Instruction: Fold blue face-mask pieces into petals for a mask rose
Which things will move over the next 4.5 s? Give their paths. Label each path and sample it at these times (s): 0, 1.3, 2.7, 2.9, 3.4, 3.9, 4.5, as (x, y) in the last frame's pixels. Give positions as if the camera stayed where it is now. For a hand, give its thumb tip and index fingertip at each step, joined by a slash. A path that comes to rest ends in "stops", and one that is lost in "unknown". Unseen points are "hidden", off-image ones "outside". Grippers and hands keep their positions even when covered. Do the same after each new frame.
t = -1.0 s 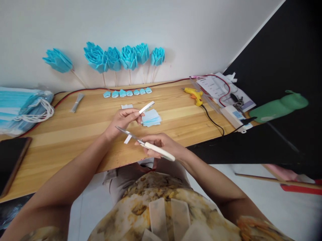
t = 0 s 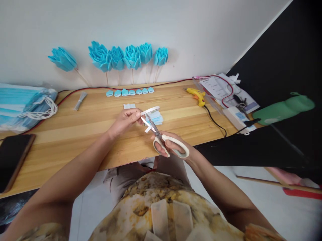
white-handled scissors: (160, 137) (159, 130) (160, 137) (160, 136) (160, 137) (157, 134) (156, 131)
left hand: (140, 113)/(142, 122) (144, 116)/(147, 118) (141, 112)/(146, 114) (142, 112)/(144, 115) (142, 114)/(146, 119) (141, 117)/(141, 126) (143, 120)/(144, 127)
right hand: (166, 142)/(152, 139) (162, 133)/(149, 133) (165, 142)/(153, 140) (165, 142)/(153, 141) (164, 141)/(152, 140) (161, 139)/(149, 138) (161, 135)/(148, 135)

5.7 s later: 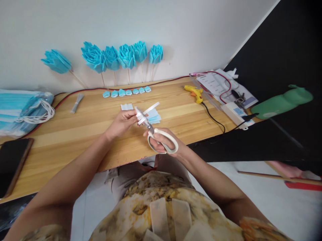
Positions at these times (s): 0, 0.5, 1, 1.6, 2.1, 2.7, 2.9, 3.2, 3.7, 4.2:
white-handled scissors: (152, 132) (159, 138) (157, 134) (156, 131) (158, 131) (158, 135) (152, 143) (218, 139) (225, 146) (180, 120)
thin roll of white tape: (151, 108) (145, 107) (147, 108) (148, 109) (148, 109) (150, 110) (150, 108) (158, 108) (172, 101) (181, 96)
left hand: (142, 117)/(145, 119) (137, 109)/(141, 115) (138, 112)/(143, 118) (138, 115)/(140, 124) (140, 115)/(140, 125) (142, 115)/(143, 123) (142, 114)/(142, 122) (149, 114)/(147, 120) unknown
right hand: (150, 137)/(143, 139) (164, 145)/(150, 142) (159, 137)/(148, 140) (161, 132)/(148, 137) (163, 129)/(148, 137) (157, 137)/(145, 143) (153, 156)/(144, 143) (233, 150)/(205, 134) (236, 151)/(218, 151) (185, 119)/(181, 120)

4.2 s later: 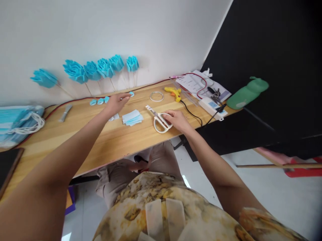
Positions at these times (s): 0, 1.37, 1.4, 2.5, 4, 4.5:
white-handled scissors: (158, 117) (152, 112) stops
thin roll of white tape: (157, 96) (150, 98) (151, 99) (157, 97) stops
white and blue face-mask piece: (114, 117) (113, 114) (114, 114) (115, 110) (100, 105) (100, 105)
left hand: (129, 97)/(131, 96) (108, 110)/(109, 113) (108, 111)/(109, 113) (112, 107)/(108, 110) (104, 105)/(104, 105) (104, 107)/(103, 102)
right hand: (163, 116)/(161, 118) (142, 99)/(141, 98) (143, 99)/(142, 99) (128, 109)/(128, 107) (128, 109)/(128, 111) (124, 112)/(125, 113)

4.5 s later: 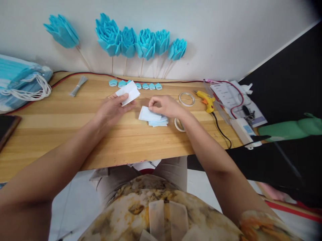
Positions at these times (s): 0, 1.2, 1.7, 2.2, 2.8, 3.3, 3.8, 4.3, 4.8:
white and blue face-mask piece: (128, 93) (133, 98) (137, 105) (146, 108) (138, 115) (147, 126) (143, 126) (143, 111) (153, 99)
left hand: (130, 95)/(130, 89) (133, 99)/(135, 95) (137, 103)/(140, 99) (145, 108)/(149, 104) (141, 117)/(144, 112) (150, 127)/(154, 122) (145, 126)/(149, 121) (144, 110)/(147, 109) (156, 95)/(155, 95)

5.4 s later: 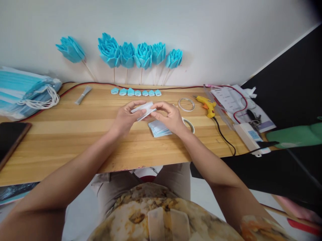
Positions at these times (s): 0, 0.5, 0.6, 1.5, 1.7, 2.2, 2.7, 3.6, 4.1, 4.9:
white and blue face-mask piece: (143, 110) (144, 111) (144, 111) (144, 110) (143, 110) (145, 111) (145, 111) (148, 109) (151, 107) (143, 104)
left hand: (148, 109)/(145, 103) (149, 111)/(146, 104) (149, 111)/(146, 104) (147, 111)/(146, 102) (146, 112)/(145, 104) (149, 112)/(148, 104) (148, 113)/(149, 105) (147, 112)/(141, 93) (150, 111)/(151, 114) (142, 105)/(143, 109)
right hand: (151, 113)/(150, 109) (152, 113)/(152, 115) (152, 113)/(152, 115) (151, 114)/(152, 113) (151, 118)/(149, 111) (152, 112)/(153, 114) (153, 113)/(154, 113) (152, 120)/(147, 98) (152, 117)/(149, 97) (159, 113)/(154, 94)

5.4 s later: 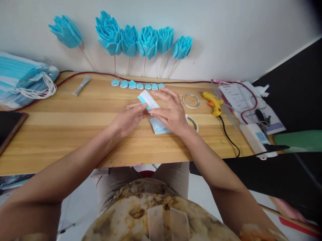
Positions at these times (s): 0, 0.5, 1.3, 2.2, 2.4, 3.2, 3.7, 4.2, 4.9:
white and blue face-mask piece: (148, 102) (146, 103) (146, 103) (149, 102) (151, 103) (153, 104) (155, 109) (154, 114) (152, 114)
left hand: (150, 104)/(151, 107) (148, 103)/(150, 106) (147, 103)/(147, 105) (152, 107)/(154, 112) (153, 107)/(154, 113) (151, 106)/(150, 112) (154, 109)/(151, 115) stops
right hand: (151, 112)/(145, 108) (150, 114)/(145, 111) (154, 115)/(144, 112) (156, 107)/(157, 108) (156, 107)/(156, 99) (152, 110)/(150, 96) (153, 110)/(151, 100) (156, 109)/(156, 108) (160, 111)/(154, 112)

